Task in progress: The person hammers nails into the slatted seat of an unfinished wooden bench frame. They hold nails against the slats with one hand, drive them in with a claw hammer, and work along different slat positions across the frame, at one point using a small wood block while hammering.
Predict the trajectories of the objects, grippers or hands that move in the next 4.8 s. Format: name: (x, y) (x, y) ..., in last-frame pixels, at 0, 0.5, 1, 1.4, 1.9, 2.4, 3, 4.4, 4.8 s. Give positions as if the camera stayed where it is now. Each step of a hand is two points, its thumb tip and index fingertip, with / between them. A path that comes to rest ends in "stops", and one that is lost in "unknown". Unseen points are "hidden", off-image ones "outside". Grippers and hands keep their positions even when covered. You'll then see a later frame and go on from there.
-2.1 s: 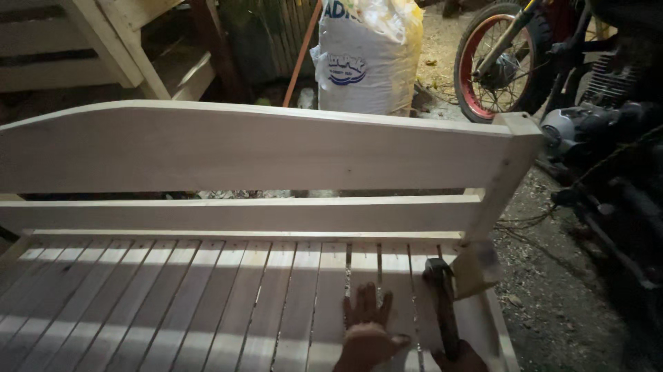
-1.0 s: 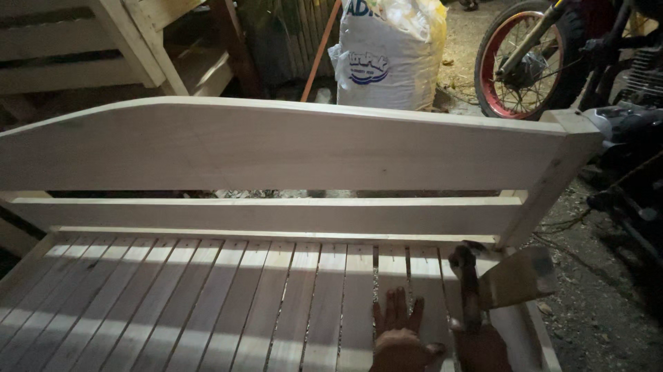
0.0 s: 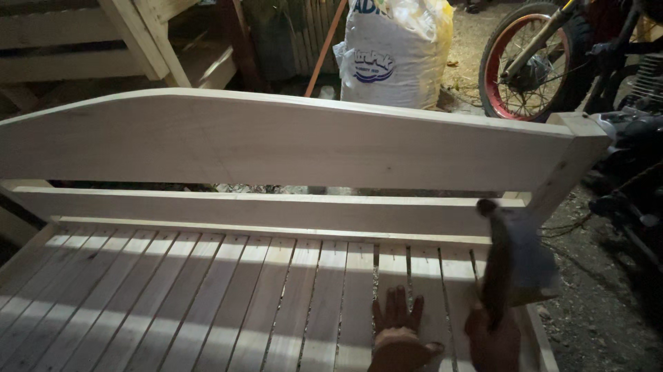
claw hammer: (500, 258) (498, 260) (491, 260) (465, 266) (461, 266) (459, 286) (460, 324) (483, 306) (500, 253)
tapered wood block: (532, 277) (532, 277) (532, 277) (532, 277) (532, 277) (532, 277) (524, 353) (452, 348) (459, 338)
left hand: (442, 349)/(415, 297) (444, 348)/(416, 297) (444, 346)/(414, 294) (444, 347)/(414, 296) (428, 337)/(415, 300) (427, 300)/(403, 275) outside/(518, 320) (444, 323)/(442, 315) (449, 311)/(459, 321)
right hand: (476, 306)/(480, 315) (481, 306)/(480, 322) (486, 301)/(481, 329) (452, 329)/(468, 315) (468, 292)/(457, 314) (458, 319)/(457, 331) (474, 356)/(478, 358) (497, 337)/(489, 354) (514, 298)/(504, 319)

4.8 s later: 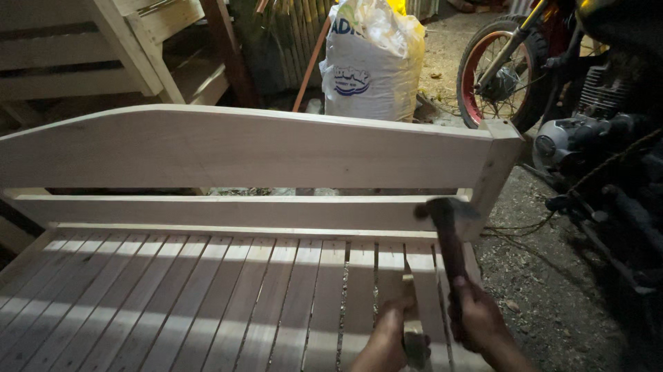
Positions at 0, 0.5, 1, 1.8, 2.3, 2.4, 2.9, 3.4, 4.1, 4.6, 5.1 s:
claw hammer: (450, 243) (450, 253) (443, 278) (441, 280) (447, 297) (448, 297) (452, 282) (448, 298) (480, 253) (485, 287) (511, 267)
tapered wood block: (412, 318) (419, 320) (429, 323) (427, 323) (427, 323) (427, 323) (432, 307) (431, 304) (426, 288) stops
left hand: (408, 297)/(419, 307) (415, 296)/(426, 305) (412, 294)/(435, 309) (384, 320)/(381, 312) (394, 334)/(383, 305) (413, 327)/(400, 296) (439, 327)/(432, 283) (435, 326)/(428, 284) (437, 317)/(423, 272) (438, 312)/(422, 268) (399, 318)/(398, 279)
right hand: (460, 281)/(453, 301) (465, 285)/(459, 313) (461, 309)/(460, 334) (460, 296)/(469, 332) (461, 322)/(465, 337) (463, 318)/(464, 332) (454, 327)/(462, 321) (459, 340)/(466, 329) (489, 311)/(495, 298) (505, 327)/(514, 312) (499, 328)/(508, 311)

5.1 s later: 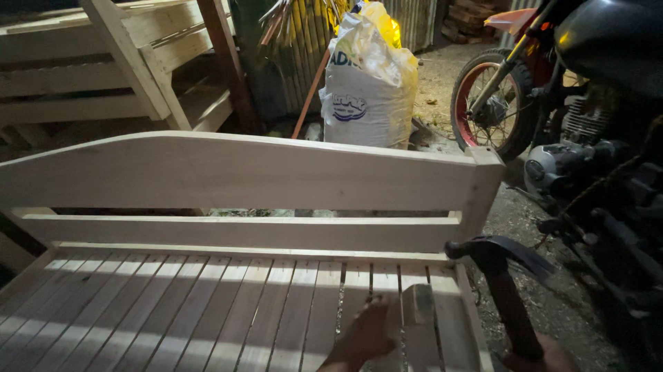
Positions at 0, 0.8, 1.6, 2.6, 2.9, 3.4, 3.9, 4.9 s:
claw hammer: (504, 289) (465, 272) (398, 329) (392, 288) (394, 287) (396, 299) (397, 304) (369, 305)
left hand: (393, 340)/(393, 301) (379, 335)/(377, 314) (363, 345)/(351, 305) (370, 343)/(355, 305) (371, 345)/(357, 302) (367, 345)/(354, 306) stops
right hand: (494, 352)/(504, 334) (450, 322)/(463, 315) (393, 328)/(408, 328) (377, 324)/(396, 322) (376, 325)/(395, 322) (377, 330)/(396, 331) (379, 334)/(391, 332) (357, 336)/(370, 326)

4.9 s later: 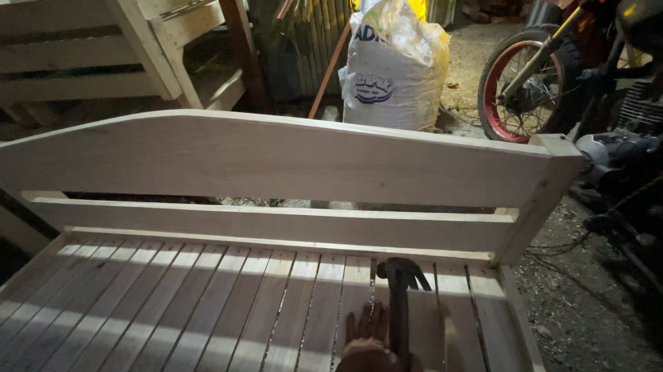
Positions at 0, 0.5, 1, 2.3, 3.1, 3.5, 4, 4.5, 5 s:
claw hammer: (399, 305) (474, 292) (444, 286) (455, 288) (451, 256) (454, 284) (496, 297) (473, 296) (457, 317)
tapered wood block: (448, 339) (448, 339) (448, 339) (448, 339) (448, 339) (448, 339) (494, 344) (353, 338) (348, 332)
left hand: (397, 349)/(382, 306) (422, 334)/(380, 304) (423, 336)/(379, 302) (426, 336)/(381, 301) (426, 337)/(381, 300) (423, 336)/(382, 302) (462, 344)/(428, 304) (383, 339)/(370, 302) (425, 363)/(419, 325)
right hand: (387, 337)/(399, 327) (476, 349)/(489, 337) (465, 327)/(472, 311) (476, 335)/(481, 323) (463, 298)/(467, 299) (463, 309)/(475, 322) (495, 308)/(510, 342) (476, 327)/(487, 338) (458, 350)/(467, 346)

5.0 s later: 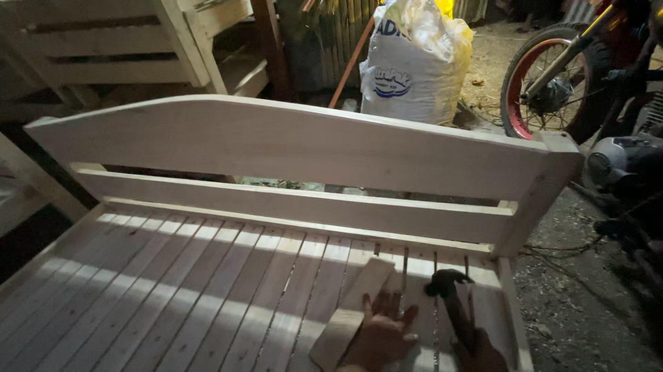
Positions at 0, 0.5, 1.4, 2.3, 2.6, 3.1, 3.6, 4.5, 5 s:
claw hammer: (455, 305) (462, 268) (443, 266) (449, 285) (452, 292) (454, 291) (453, 297) (451, 298) (424, 241)
tapered wood block: (351, 313) (351, 313) (351, 313) (349, 310) (356, 295) (356, 308) (355, 300) (376, 231) (362, 238)
left hand: (418, 340)/(415, 306) (409, 330)/(393, 294) (410, 331)/(393, 294) (368, 323)/(356, 296) (365, 308)/(355, 292) (362, 283)/(374, 296) (353, 272)/(366, 276) (380, 237)/(367, 220) (376, 251)/(357, 226)
right hand: (453, 336)/(462, 333) (462, 295)/(467, 308) (449, 293)/(452, 286) (452, 308)/(465, 328) (455, 312)/(465, 338) (461, 314)/(472, 339) (453, 317)/(469, 339) (453, 322)/(466, 331) (436, 281)/(445, 287)

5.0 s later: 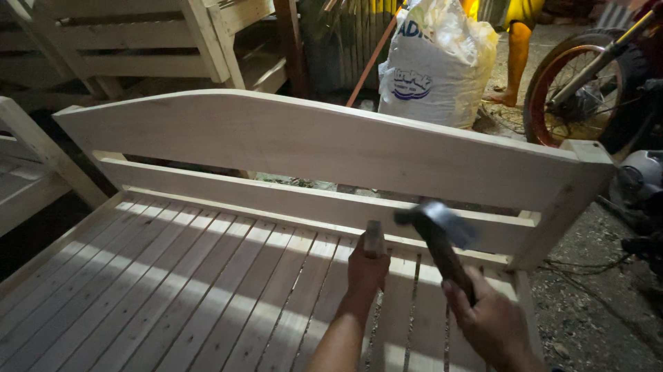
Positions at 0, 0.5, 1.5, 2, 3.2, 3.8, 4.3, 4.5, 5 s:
claw hammer: (439, 248) (432, 241) (442, 227) (444, 223) (445, 267) (444, 321) (453, 283) (459, 250) (434, 274)
tapered wood block: (374, 241) (380, 243) (380, 246) (384, 247) (388, 249) (384, 248) (386, 247) (387, 247) (390, 254)
left hand: (388, 255)/(370, 228) (391, 255)/(375, 225) (390, 257)/(376, 228) (392, 260)/(377, 230) (393, 266)/(383, 237) (392, 262)/(380, 236) (394, 265)/(385, 239) (393, 265)/(387, 238) (395, 267)/(388, 243)
right hand: (449, 289)/(459, 297) (439, 277)/(444, 282) (448, 266)/(450, 267) (454, 265)/(457, 269) (449, 297)/(452, 299) (440, 328)/(449, 323) (444, 324)/(454, 310) (450, 312)/(460, 294) (445, 327)/(460, 315)

